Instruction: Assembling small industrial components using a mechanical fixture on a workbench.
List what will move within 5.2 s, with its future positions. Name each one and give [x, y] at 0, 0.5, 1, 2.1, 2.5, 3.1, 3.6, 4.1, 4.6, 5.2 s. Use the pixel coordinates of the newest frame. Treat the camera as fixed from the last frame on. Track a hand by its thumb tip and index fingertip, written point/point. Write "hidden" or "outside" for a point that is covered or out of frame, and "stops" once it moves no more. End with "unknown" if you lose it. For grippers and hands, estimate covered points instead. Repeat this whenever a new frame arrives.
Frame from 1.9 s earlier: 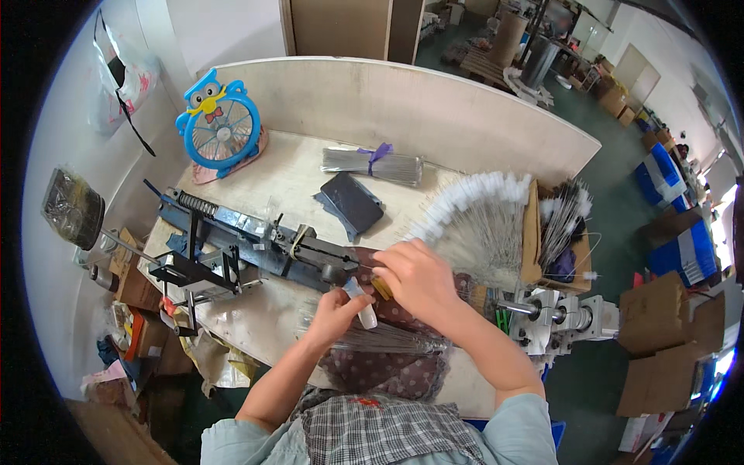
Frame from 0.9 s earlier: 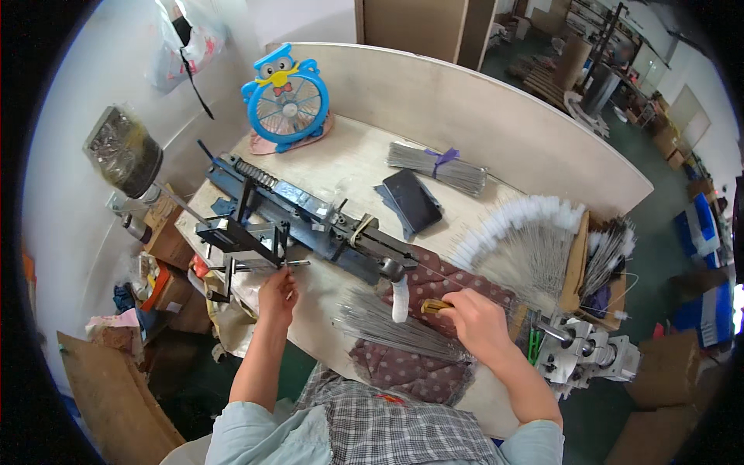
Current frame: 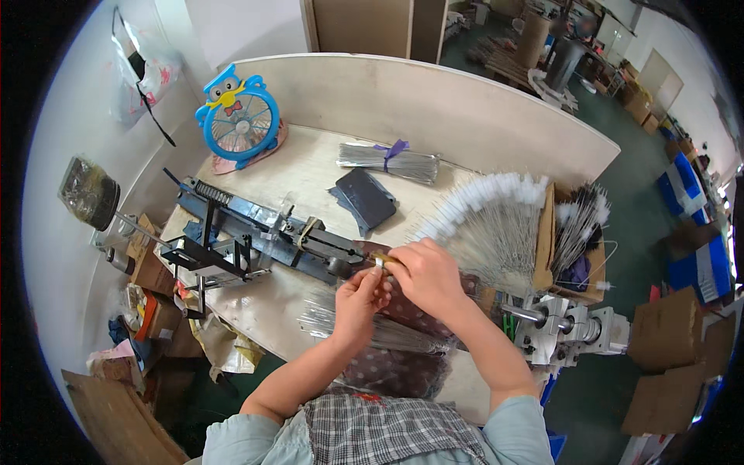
white lever handle: [358, 300] [358, 300] [358, 300] [358, 300] [358, 300] [358, 300] [376, 290] [332, 290] [332, 290] [321, 276]
small yellow brass clip: [387, 259] [386, 271] [383, 263] [391, 266] [380, 284] stops
wire-stem brush: [371, 256] [357, 264] [377, 267] [375, 276] [403, 278] [403, 278] [403, 278] [406, 289] hidden hidden
wire-stem brush: hidden hidden hidden hidden hidden hidden hidden [509, 273] [485, 292] [367, 260]
left hand: [375, 271]/[382, 273] [359, 265]/[381, 267] [382, 271]/[385, 269] [352, 267]/[382, 270] [355, 282]/[375, 280] [191, 301]/[200, 304] [359, 272]/[376, 284] [460, 314]/[460, 309] [468, 298]/[471, 288] [317, 270]/[342, 285]
right hand: [396, 265]/[398, 258] [382, 277]/[388, 257] [400, 282]/[398, 267] [410, 289]/[416, 268] [421, 321]/[426, 307] [447, 341]/[452, 340] [451, 338]/[451, 333] [537, 283]/[534, 271] [492, 303]/[494, 295] [367, 266]/[371, 263]

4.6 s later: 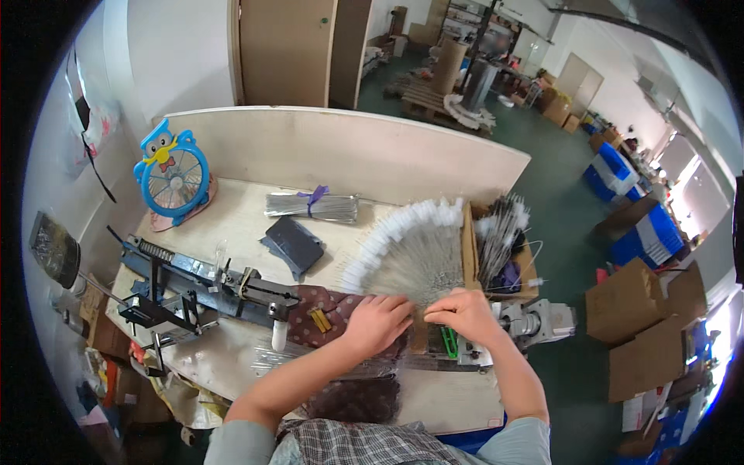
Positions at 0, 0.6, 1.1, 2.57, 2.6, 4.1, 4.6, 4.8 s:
white lever handle: [280, 334] [263, 319] [307, 340] [299, 333] stops
small yellow brass clip: [320, 320] [320, 320] [320, 320] [368, 306] [368, 312] [318, 300] stops
wire-stem brush: [421, 310] [305, 299] [323, 303] [330, 303] [330, 303] [321, 303] stops
left hand: [405, 319]/[406, 310] [262, 313]/[287, 325] [318, 329]/[322, 329] [351, 312]/[360, 313] [353, 312]/[361, 313] [319, 307]/[323, 304] stops
right hand: [428, 318]/[429, 312] [306, 304]/[310, 301] [338, 323]/[337, 314] [377, 312]/[375, 303] [378, 314]/[375, 305] [337, 312]/[333, 301] [332, 313]/[326, 297] [337, 314]/[333, 298]

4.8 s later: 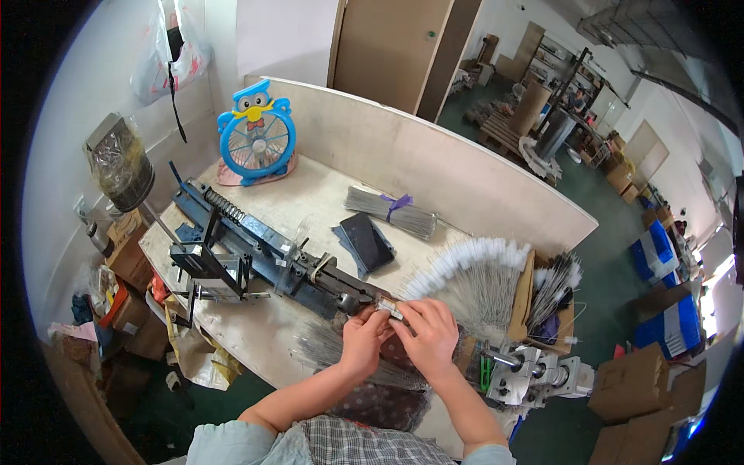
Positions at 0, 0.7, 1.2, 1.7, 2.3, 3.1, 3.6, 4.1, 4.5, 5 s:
white lever handle: [367, 331] [367, 331] [367, 331] [367, 331] [371, 339] [343, 312] [343, 312] [344, 317] [366, 335] [354, 331]
small yellow brass clip: [387, 305] [390, 306] [384, 327] [384, 327] [384, 327] [384, 327] [384, 327] [384, 327] [384, 327] [376, 334]
wire-stem brush: [392, 310] [392, 312] [415, 317] [415, 317] [415, 317] [407, 329] hidden hidden hidden hidden
wire-stem brush: hidden hidden hidden hidden hidden [485, 318] [435, 311] [378, 300] [389, 300] [405, 310]
left hand: [385, 311]/[384, 310] [366, 304]/[378, 312] [365, 324]/[372, 319] [162, 294]/[170, 300] [376, 337]/[375, 332] [466, 345]/[466, 337] [443, 322]/[443, 318] [331, 303]/[349, 321] [371, 329]/[365, 334] [335, 319]/[327, 315]
right hand: [399, 321]/[402, 305] [408, 329]/[414, 319] [418, 369]/[420, 366] [415, 378]/[417, 376] [436, 381]/[435, 377] [499, 334]/[497, 321] [444, 335]/[445, 327] [372, 305]/[374, 302] [389, 311]/[391, 305] [377, 341]/[385, 335]

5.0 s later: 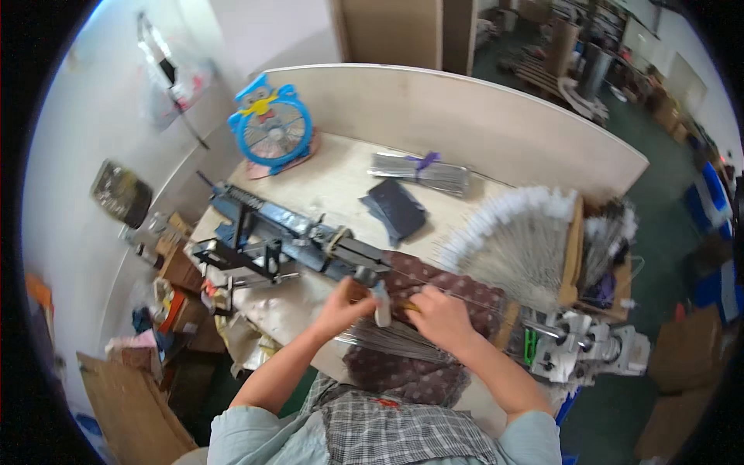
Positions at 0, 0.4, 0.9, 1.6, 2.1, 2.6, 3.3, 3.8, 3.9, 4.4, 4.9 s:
small yellow brass clip: [408, 306] [405, 309] [446, 281] [433, 266] [421, 279] [421, 276] [420, 271] [419, 272] [418, 272] [420, 277] [416, 292]
wire-stem brush: [430, 286] [430, 286] [430, 286] [430, 286] [398, 274] [398, 273] [405, 279] [407, 277] [406, 276] [411, 283] [432, 286]
left hand: [365, 293]/[359, 289] [277, 281]/[285, 285] [412, 300]/[418, 305] [409, 281]/[413, 283] [395, 270]/[418, 277] [408, 280]/[410, 279] [408, 279]/[412, 279] [406, 277]/[410, 283] [405, 278]/[410, 284] [373, 275]/[408, 281] [378, 305]/[383, 293]
right hand: [410, 313]/[418, 306] [411, 315]/[417, 307] [458, 289]/[458, 277] [443, 279]/[445, 269] [419, 279]/[424, 271] [424, 287]/[421, 272] [426, 291]/[427, 278] [422, 289]/[426, 273] [422, 289]/[425, 273] [434, 300]/[438, 291] [447, 349]/[447, 344]

